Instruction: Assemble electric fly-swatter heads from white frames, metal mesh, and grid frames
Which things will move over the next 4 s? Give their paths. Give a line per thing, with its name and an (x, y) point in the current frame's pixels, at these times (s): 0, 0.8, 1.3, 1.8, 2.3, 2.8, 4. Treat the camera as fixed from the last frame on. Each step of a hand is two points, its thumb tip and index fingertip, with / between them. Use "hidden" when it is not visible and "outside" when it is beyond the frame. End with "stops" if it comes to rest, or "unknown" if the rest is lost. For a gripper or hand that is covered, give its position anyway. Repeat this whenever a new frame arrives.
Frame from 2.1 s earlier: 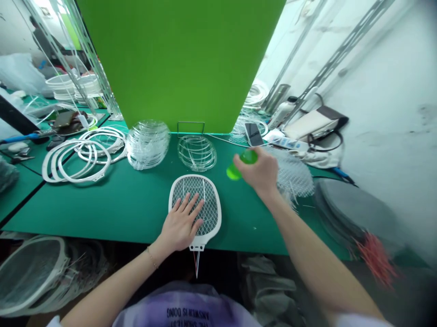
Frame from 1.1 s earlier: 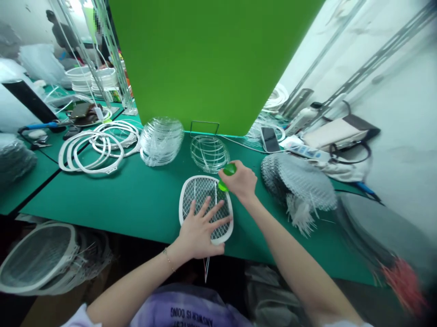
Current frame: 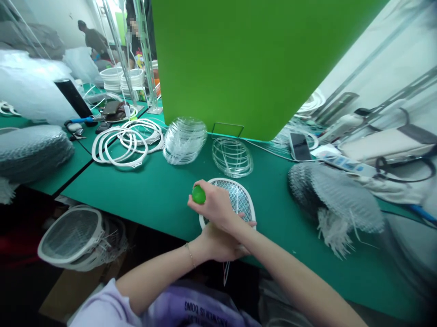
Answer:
green plastic pressing tool: (199, 195) (229, 243) (268, 229) (275, 168) stops
assembled white swatter head: (228, 211) (228, 211) (228, 211) (228, 211) (229, 232) (238, 250) (131, 213)
left hand: (249, 250)/(260, 235) (237, 202)/(235, 183) (238, 203)/(235, 184) (212, 191)/(205, 180) (208, 204)/(206, 197) (184, 239)/(193, 230) (135, 229)/(135, 262)
right hand: (191, 199)/(193, 190) (223, 237)/(225, 232) (264, 216)/(271, 214) (274, 158)/(289, 158) (262, 219)/(254, 217) (307, 243)/(282, 251) (141, 234)/(163, 245)

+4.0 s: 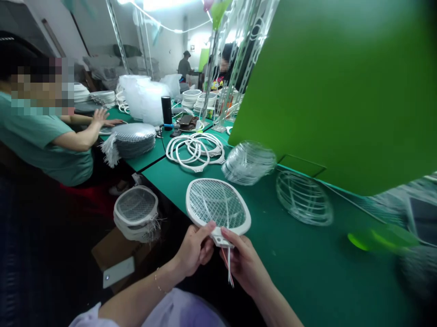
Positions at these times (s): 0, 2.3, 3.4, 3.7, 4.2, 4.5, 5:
assembled white swatter head: (218, 208) (139, 203) stops
white plastic swatter frame: hidden (191, 127) (246, 226) (251, 232) stops
white plastic swatter frame: hidden (192, 131) (349, 305) (340, 302) stops
left hand: (218, 222)/(205, 250) (214, 150)/(212, 134) (222, 220)/(213, 210) (241, 253)/(236, 222) (272, 258)/(274, 240) (276, 260)/(274, 242) (337, 300)/(322, 270)
right hand: (222, 229)/(229, 250) (259, 237)/(247, 242) (323, 289)/(313, 268) outside outside outside outside

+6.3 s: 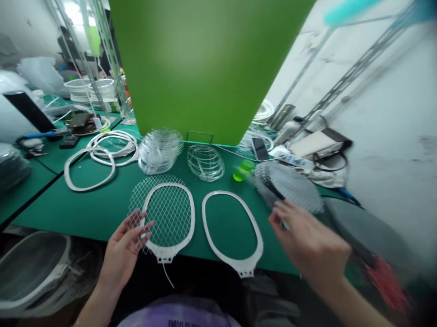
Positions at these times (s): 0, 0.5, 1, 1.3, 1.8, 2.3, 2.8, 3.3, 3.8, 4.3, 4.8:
white plastic swatter frame: (168, 218) (168, 218) (165, 218) (155, 212) stops
oval metal mesh with wire: (160, 213) (169, 217) (164, 216) (166, 216) (155, 210) stops
oval metal mesh with wire: (277, 195) (233, 220) (233, 220) (233, 220) (233, 220) (227, 219) (218, 222) stops
clear plastic grid frame: (206, 162) (206, 162) (206, 162) (206, 162) (206, 162) (206, 162) (206, 162) (206, 162) (206, 163) (211, 170) (229, 219)
left hand: (142, 223)/(139, 211) (148, 224)/(148, 211) (156, 248)/(138, 211) (157, 251)/(156, 224) (174, 251)/(174, 220) (202, 257)/(203, 246) (211, 257)/(200, 218) (215, 264)/(215, 235) (157, 160)/(163, 150) (144, 155)/(154, 153) (151, 150)/(154, 153)
right hand: (275, 206)/(274, 206) (189, 220)/(188, 223) (181, 218)/(183, 223) (184, 218)/(184, 224) (252, 212)/(262, 214) (247, 218)/(252, 219) (237, 219)/(248, 214) (234, 221)/(236, 215) (217, 178)/(211, 179) (230, 196)/(219, 192) (245, 256)/(238, 249)

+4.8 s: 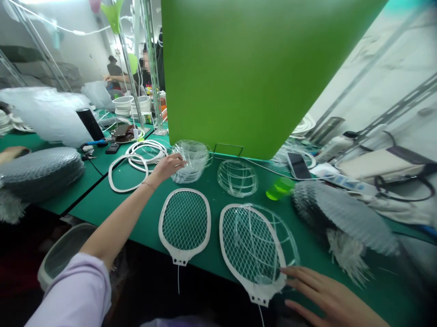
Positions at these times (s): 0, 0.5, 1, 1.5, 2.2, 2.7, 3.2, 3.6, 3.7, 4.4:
clear plastic grid frame: (190, 158) (193, 218) (186, 221) stops
left hand: (185, 160)/(187, 163) (164, 253)/(177, 248) (191, 202)/(188, 194) (192, 210)/(189, 196) (193, 210)/(190, 196) (194, 211)/(191, 195) (192, 201)/(188, 197) (184, 189)/(188, 191) stops
right hand: (290, 293)/(279, 281) (205, 180)/(203, 182) (192, 186)/(190, 189) (193, 191)/(188, 191) (192, 191)/(192, 191) (192, 191)/(191, 192) (192, 192)/(191, 193) (193, 192)/(192, 195) (192, 191)/(192, 195) (192, 192)/(190, 192)

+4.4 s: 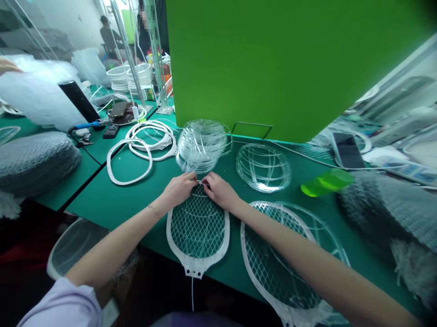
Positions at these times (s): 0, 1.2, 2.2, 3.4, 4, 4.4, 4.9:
clear plastic grid frame: (302, 256) (302, 256) (302, 256) (340, 263) hidden hidden hidden
left hand: (192, 183)/(198, 186) (193, 252)/(202, 203) (190, 259)/(206, 205) (249, 199)/(253, 192) (251, 186)/(253, 188) (256, 178)/(259, 180) (253, 178)/(256, 182)
right hand: (204, 185)/(202, 185) (204, 262)/(206, 260) (199, 258)/(207, 264) (384, 198)/(375, 201) unknown

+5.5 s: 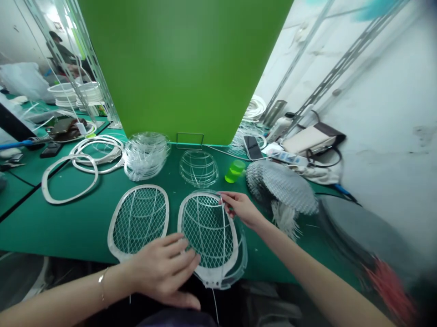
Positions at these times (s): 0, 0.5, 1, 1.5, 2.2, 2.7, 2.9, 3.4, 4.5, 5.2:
clear plastic grid frame: (216, 238) (208, 237) (207, 238) (215, 236) (208, 239) (208, 235) (208, 238) (208, 238) (209, 234) (246, 239)
left hand: (199, 279)/(203, 253) (207, 214)/(204, 201) (206, 214)/(205, 200) (215, 216)/(205, 204) (214, 220)/(207, 200) (216, 217)/(207, 202) (214, 219)/(208, 200) (214, 219)/(207, 201) (195, 222)/(196, 212) (192, 249)/(192, 226)
right hand: (217, 196)/(215, 195) (213, 196)/(210, 196) (210, 196)/(207, 197) (210, 192)/(209, 193) (210, 195)/(208, 196) (210, 193)/(208, 194) (211, 194)/(206, 197) (208, 196)/(205, 197) (210, 192)/(208, 193) (230, 188)/(233, 189)

